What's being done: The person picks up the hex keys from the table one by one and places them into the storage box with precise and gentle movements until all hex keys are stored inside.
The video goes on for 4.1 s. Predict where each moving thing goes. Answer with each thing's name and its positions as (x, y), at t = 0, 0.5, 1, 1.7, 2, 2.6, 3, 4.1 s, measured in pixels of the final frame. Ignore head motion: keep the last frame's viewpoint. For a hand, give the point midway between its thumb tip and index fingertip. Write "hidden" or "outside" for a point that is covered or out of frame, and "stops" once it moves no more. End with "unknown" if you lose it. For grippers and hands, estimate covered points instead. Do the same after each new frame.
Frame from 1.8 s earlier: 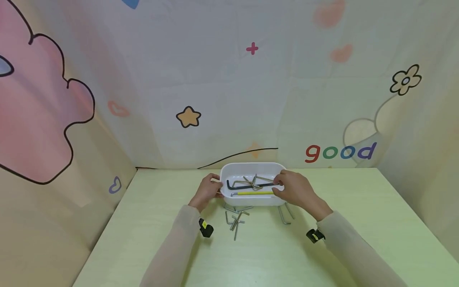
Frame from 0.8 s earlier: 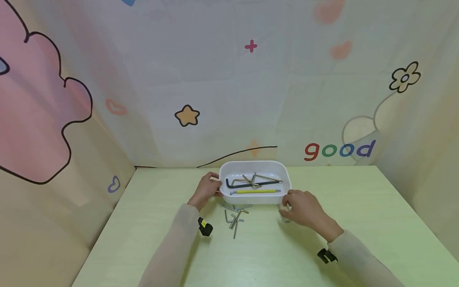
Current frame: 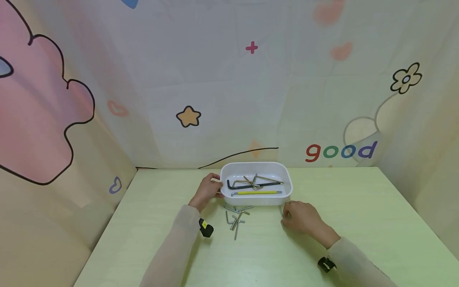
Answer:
small silver hex key: (282, 214) (282, 214) (277, 215) (275, 217) (275, 215) (272, 207) (268, 200) (261, 185)
right hand: (283, 214) (283, 215) (283, 214) (280, 215) (279, 213) (276, 206) (273, 201) (268, 187)

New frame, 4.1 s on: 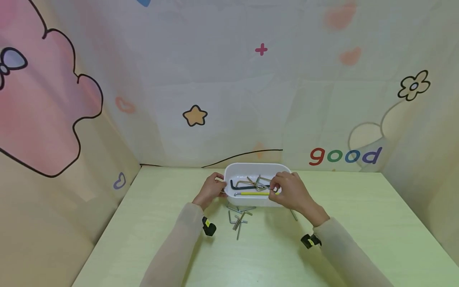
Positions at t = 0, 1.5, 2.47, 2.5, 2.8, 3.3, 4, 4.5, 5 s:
small silver hex key: (265, 187) (259, 178) (258, 181) (258, 181) (257, 181) (257, 183) hidden hidden hidden
right hand: (271, 189) (262, 173) (259, 172) (259, 172) (259, 171) (257, 170) (263, 176) (271, 185) (279, 194)

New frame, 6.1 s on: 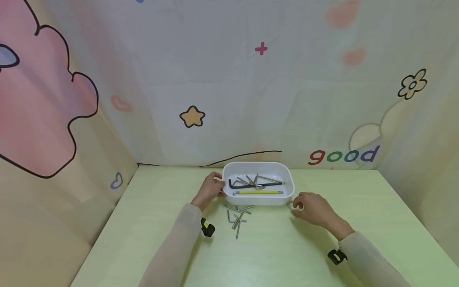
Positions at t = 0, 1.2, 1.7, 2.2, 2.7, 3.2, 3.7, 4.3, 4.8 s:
small silver hex key: (291, 210) (291, 214) (288, 219) (283, 214) (279, 202) (276, 193) (272, 180) (266, 171) (261, 167)
right hand: (291, 206) (294, 213) (294, 217) (288, 212) (284, 202) (282, 195) (278, 182) (272, 174) (266, 170)

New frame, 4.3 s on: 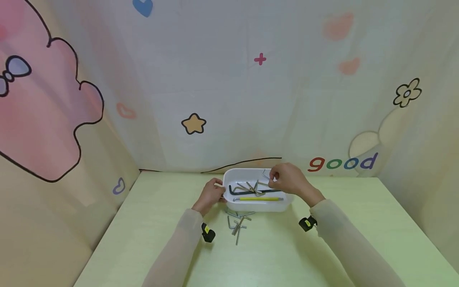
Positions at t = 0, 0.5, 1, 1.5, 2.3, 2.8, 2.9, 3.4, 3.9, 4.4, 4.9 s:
small silver hex key: (266, 176) (261, 172) (257, 171) (254, 174) (252, 183) hidden hidden hidden hidden hidden hidden
right hand: (272, 180) (266, 176) (262, 175) (259, 177) (255, 173) (264, 178) (267, 179) (277, 178) (287, 176) (288, 180) (288, 183)

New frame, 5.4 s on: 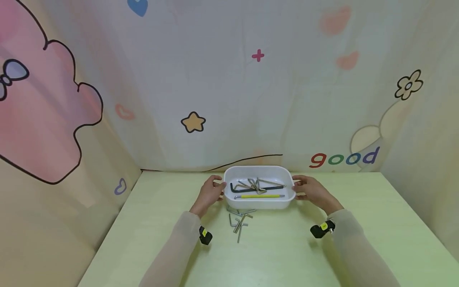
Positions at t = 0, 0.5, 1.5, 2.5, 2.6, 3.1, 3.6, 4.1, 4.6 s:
small silver hex key: (242, 223) (242, 223) (242, 223) (238, 222) (238, 222) (238, 220) (240, 215) (238, 202) (240, 191)
left hand: (227, 178) (230, 184) (240, 221) (236, 222) (236, 221) (235, 216) (237, 213) (235, 200) (237, 189)

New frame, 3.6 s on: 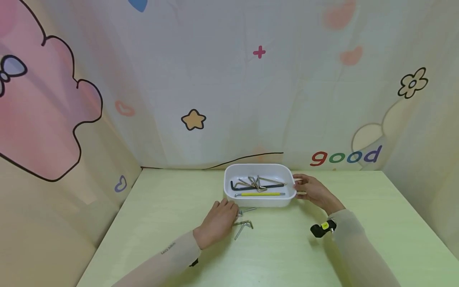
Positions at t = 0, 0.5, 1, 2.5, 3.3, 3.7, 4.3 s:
small silver hex key: (240, 213) (238, 201) (240, 189) (247, 171) (251, 178) (250, 181) hidden
left hand: (237, 211) (235, 198) (237, 188) (246, 171) (251, 173) stops

